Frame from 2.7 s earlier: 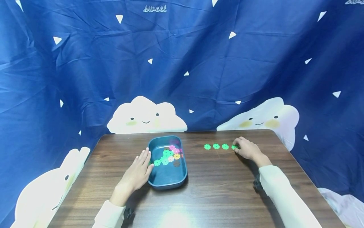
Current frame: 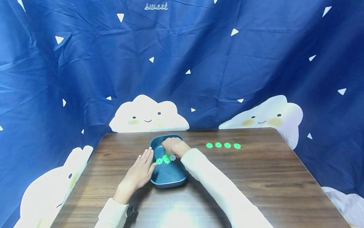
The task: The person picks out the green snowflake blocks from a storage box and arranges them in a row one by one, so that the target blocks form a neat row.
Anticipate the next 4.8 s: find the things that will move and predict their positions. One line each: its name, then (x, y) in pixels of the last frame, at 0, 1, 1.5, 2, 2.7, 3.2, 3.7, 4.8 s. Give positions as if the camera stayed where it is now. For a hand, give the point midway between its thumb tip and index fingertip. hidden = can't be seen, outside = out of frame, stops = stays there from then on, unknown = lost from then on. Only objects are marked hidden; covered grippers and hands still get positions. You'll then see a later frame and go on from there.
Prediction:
green snowflake block: hidden (167, 153) (166, 152) (168, 147) (188, 139) (207, 136) (226, 137) (246, 145)
right hand: (170, 151) (173, 149) (171, 149) (172, 147) (192, 140) (211, 137) (229, 137) (249, 146)

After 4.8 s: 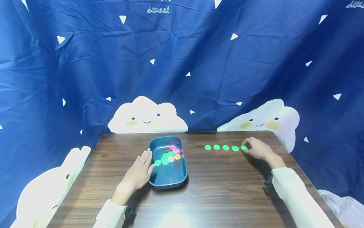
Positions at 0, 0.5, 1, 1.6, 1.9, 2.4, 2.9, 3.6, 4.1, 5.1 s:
right hand: (247, 148) (249, 147) (250, 147) (245, 145) (234, 140) (207, 136) (179, 141) (160, 151) (160, 158) (162, 162)

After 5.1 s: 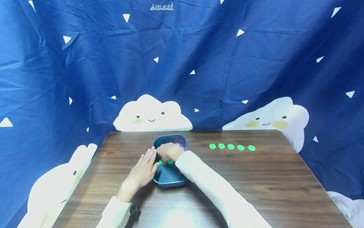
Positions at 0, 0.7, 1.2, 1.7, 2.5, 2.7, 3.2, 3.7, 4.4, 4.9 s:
green snowflake block: (162, 162) (162, 158) (167, 149) (181, 141) (205, 140) (210, 144) (215, 152) (213, 159) stops
right hand: (166, 161) (166, 157) (171, 149) (184, 143) (209, 141) (214, 144) (219, 152) (218, 159) (216, 158) (207, 149)

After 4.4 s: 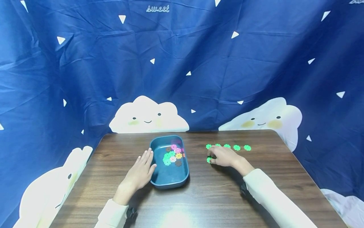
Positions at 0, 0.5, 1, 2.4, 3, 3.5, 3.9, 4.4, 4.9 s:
green snowflake block: (167, 162) (167, 162) (167, 162) (167, 162) (167, 162) (166, 161) (164, 158) (163, 156) (164, 148)
right hand: (213, 159) (203, 150) (186, 150) (165, 152) (170, 161) (168, 158) (169, 159) (165, 155) (167, 150)

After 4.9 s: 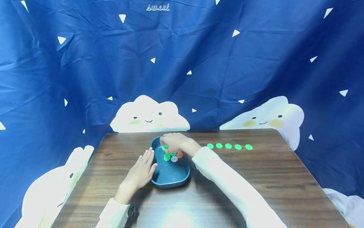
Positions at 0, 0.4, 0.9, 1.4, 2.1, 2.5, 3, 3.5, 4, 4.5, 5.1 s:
green snowflake block: (165, 148) (183, 144) (207, 147) (221, 153) (222, 160) stops
right hand: (168, 149) (186, 146) (209, 146) (223, 154) (224, 161) (222, 159) (203, 153) (182, 148) (169, 148) (166, 150) (170, 156)

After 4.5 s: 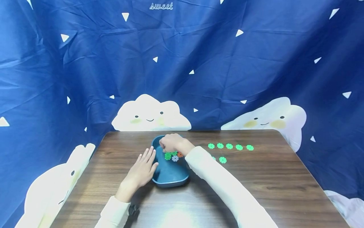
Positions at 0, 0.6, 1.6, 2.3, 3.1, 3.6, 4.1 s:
green snowflake block: (168, 156) (168, 156) (165, 154) (172, 148) (196, 144) (213, 146) (229, 150)
right hand: (167, 150) (172, 156) (169, 154) (176, 148) (199, 145) (217, 147) (233, 151)

